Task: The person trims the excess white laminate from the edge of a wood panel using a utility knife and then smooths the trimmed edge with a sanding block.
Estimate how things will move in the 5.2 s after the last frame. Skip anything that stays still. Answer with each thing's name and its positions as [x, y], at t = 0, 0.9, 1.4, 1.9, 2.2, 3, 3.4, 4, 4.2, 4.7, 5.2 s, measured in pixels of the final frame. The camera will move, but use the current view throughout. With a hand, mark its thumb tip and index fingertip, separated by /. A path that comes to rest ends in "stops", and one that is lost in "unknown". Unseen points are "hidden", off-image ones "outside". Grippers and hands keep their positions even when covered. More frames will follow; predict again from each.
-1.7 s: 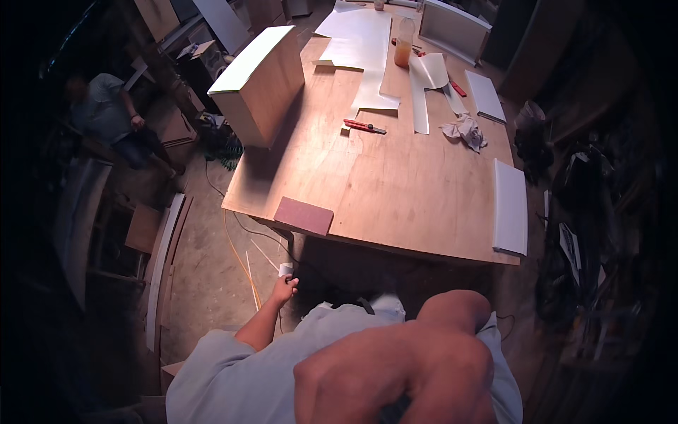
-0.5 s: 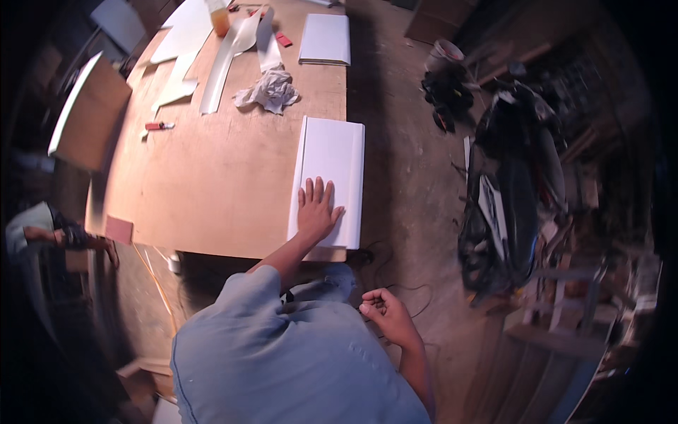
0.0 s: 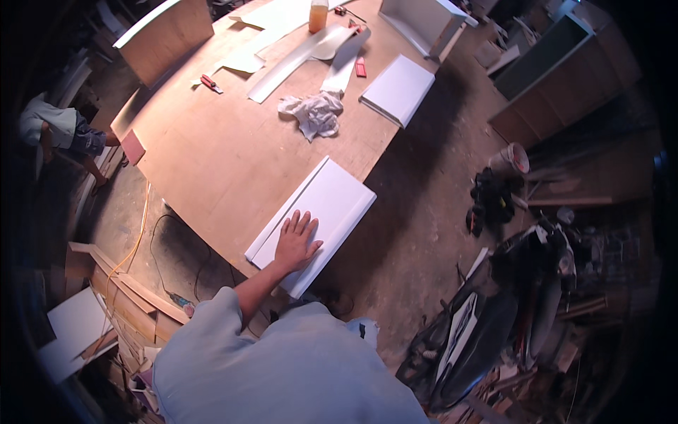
white laminated wood panel: [312, 220] [312, 220] [312, 220] [312, 220] [312, 220] [312, 220] [312, 220] [312, 220] [312, 220] [310, 224] [310, 234]
flat slotted metal blade: hidden hidden hidden hidden hidden [417, 46] [404, 87] [389, 167] [388, 186] [354, 148] [344, 168]
narrow white laminate strip: hidden hidden hidden hidden hidden hidden hidden [301, 195] [301, 195] [287, 201] [282, 208]
left hand: [319, 243]/[314, 219] [371, 86]/[361, 79] [358, 51]/[351, 49] [358, 39]/[345, 35] [361, 41]/[348, 41] [378, 52]/[352, 50] [391, 156]/[377, 163] [406, 191]/[396, 193] [394, 203]/[385, 203] [320, 175]/[303, 171] [317, 175]/[312, 176]
right hand: [366, 351]/[368, 353] [447, 214]/[445, 218] [449, 131]/[447, 135] [352, 61]/[347, 58] [331, 62]/[323, 60] [428, 52]/[412, 53] [414, 78]/[399, 96] [395, 184]/[382, 183] [394, 171]/[370, 145] [367, 155]/[347, 144] [353, 172]/[338, 160]

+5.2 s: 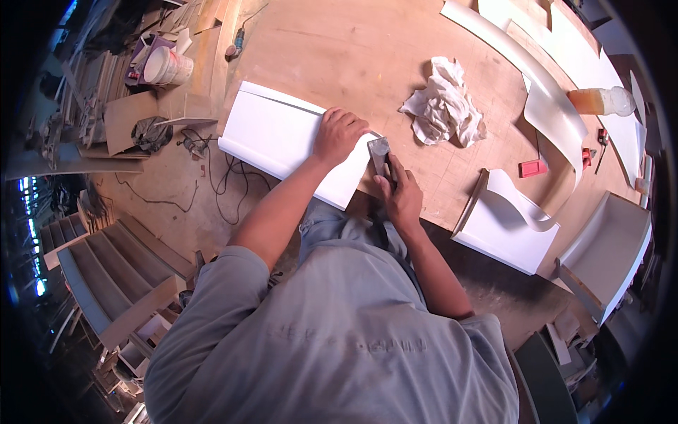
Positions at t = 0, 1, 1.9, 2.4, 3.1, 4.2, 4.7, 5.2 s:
flat slotted metal blade: [382, 164] [386, 162] [389, 161] [383, 165] [390, 157] [322, 111] [264, 93] [336, 42]
narrow white laminate strip: [302, 102] [307, 103] [305, 102] [307, 102] [309, 104] [296, 100] [290, 86] [228, 49]
left hand: [367, 132]/[365, 126] [371, 135]/[371, 132] [370, 140]/[373, 136] [375, 143]/[373, 138] [357, 135]/[350, 117] [326, 142]/[313, 128] [326, 143]/[314, 128] [309, 134]/[296, 117]
right hand: [379, 177]/[393, 155] [388, 167]/[393, 153] [392, 167]/[396, 152] [386, 169]/[389, 155] [394, 161]/[396, 145] [327, 117]/[326, 102] [268, 95]/[269, 83] [313, 35]/[332, 27]

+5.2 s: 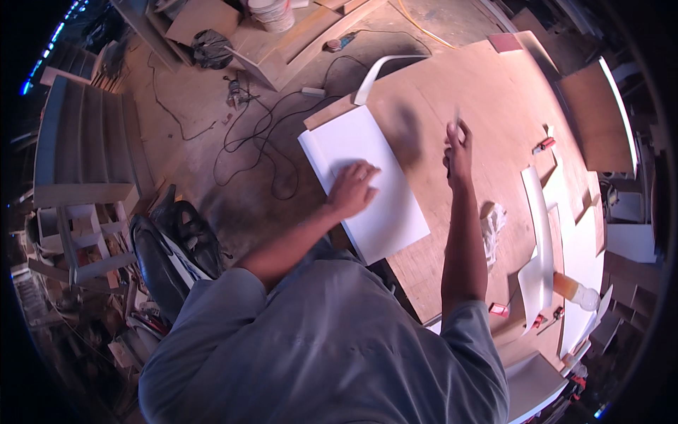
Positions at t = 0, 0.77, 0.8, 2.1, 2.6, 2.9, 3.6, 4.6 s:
flat slotted metal blade: [453, 143] [407, 217] [408, 216] [397, 272] [396, 264] [394, 264] [391, 267] [382, 254]
narrow white laminate strip: [376, 67] [362, 95] [360, 95] hidden hidden hidden hidden hidden
left hand: [377, 188]/[379, 168] [364, 104]/[355, 95] [362, 103]/[352, 94] [360, 246]/[369, 239] [362, 248]/[373, 240] [365, 232]/[344, 194] [369, 237]/[365, 232] [350, 208]/[359, 208]
right hand: [448, 127]/[457, 127] [395, 226]/[421, 215] [396, 226]/[421, 215] [392, 280]/[402, 260] [392, 272]/[389, 252] [391, 272]/[385, 253] [386, 273]/[385, 256] [378, 262]/[381, 244]

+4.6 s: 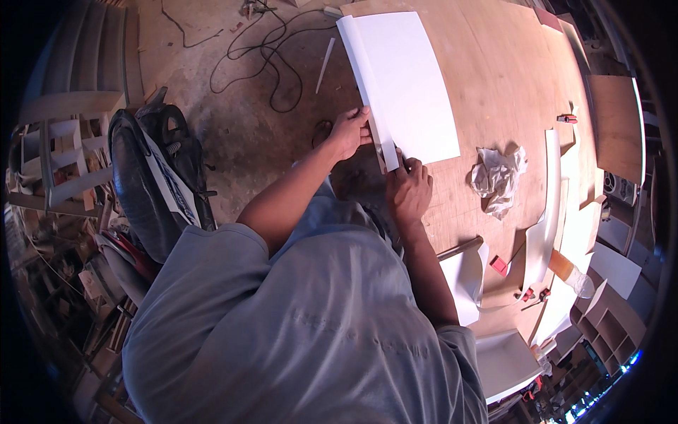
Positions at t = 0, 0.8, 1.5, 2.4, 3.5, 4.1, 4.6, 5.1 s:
flat slotted metal blade: [398, 162] [399, 156] [398, 165] [382, 143] [379, 132] [379, 134] [375, 121] [381, 131]
left hand: [368, 107]/[376, 111] [367, 117]/[367, 102] [378, 134]/[391, 134] [384, 160]/[390, 163] [389, 169]/[393, 168] [387, 167]/[394, 166] [385, 168]/[391, 170] [361, 121]/[372, 102]
right hand: [392, 170]/[399, 150] [392, 163]/[402, 148] [393, 177]/[405, 156] [380, 151]/[390, 145] [377, 139]/[387, 136] [380, 145]/[389, 139] [373, 130]/[383, 116] [379, 143]/[391, 128]

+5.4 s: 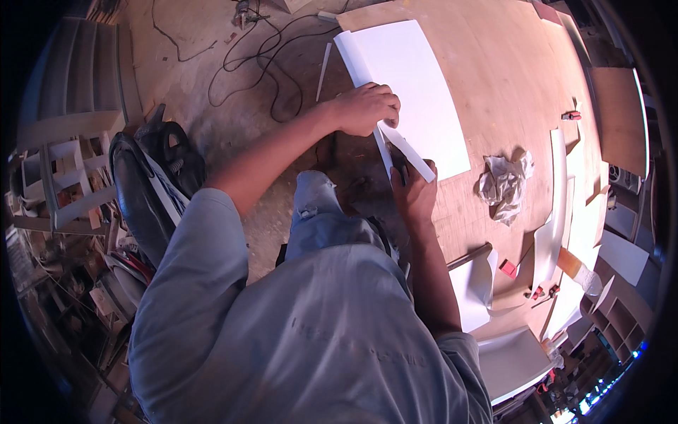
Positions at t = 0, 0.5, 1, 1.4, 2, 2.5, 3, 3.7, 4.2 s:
flat slotted metal blade: [398, 162] [399, 168] [382, 149] [379, 139] [375, 138] [377, 140] [378, 142] [449, 209] [355, 202]
left hand: [370, 120]/[391, 124] [382, 139]/[393, 127] [381, 93]/[383, 95] [367, 100]/[374, 101] [350, 63]/[357, 39] [364, 60]/[355, 30] [376, 116]/[391, 77] [348, 49]/[340, 42] [346, 63]/[368, 66]
right hand: [394, 170]/[406, 155] [394, 181]/[408, 156] [377, 163]/[391, 138] [375, 154]/[387, 129] [375, 153]/[386, 131] [376, 152]/[389, 143] [378, 154]/[389, 141] [442, 204]/[451, 200] [382, 203]/[373, 200]

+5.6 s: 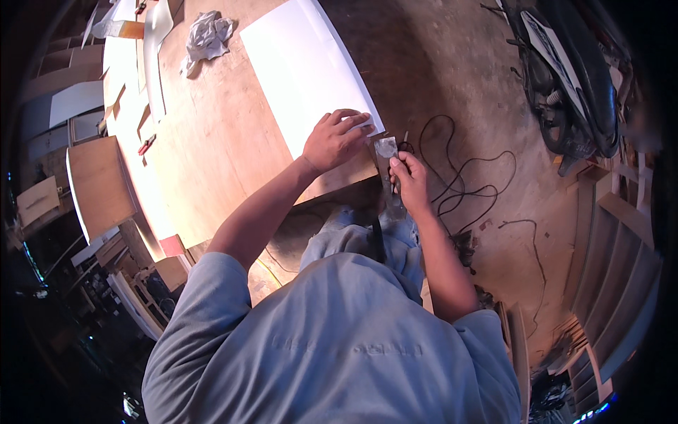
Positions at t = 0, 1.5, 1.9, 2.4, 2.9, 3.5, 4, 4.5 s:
flat slotted metal blade: [390, 174] [368, 174] [372, 174] [368, 174] [376, 174] [385, 171] [391, 165] [390, 166]
left hand: [359, 139]/[372, 130] [356, 143]/[368, 132] [357, 145]/[368, 132] [356, 142]/[368, 131] [355, 140]/[366, 133] [356, 138]/[365, 131] [325, 76]/[301, 58] [325, 77]/[304, 58]
right hand: [391, 160]/[389, 164] [375, 156]/[380, 165] [377, 155]/[380, 165] [374, 153]/[379, 163] [377, 152]/[381, 159] [383, 145]/[387, 150] [389, 143]/[393, 138] [386, 142]/[390, 131]

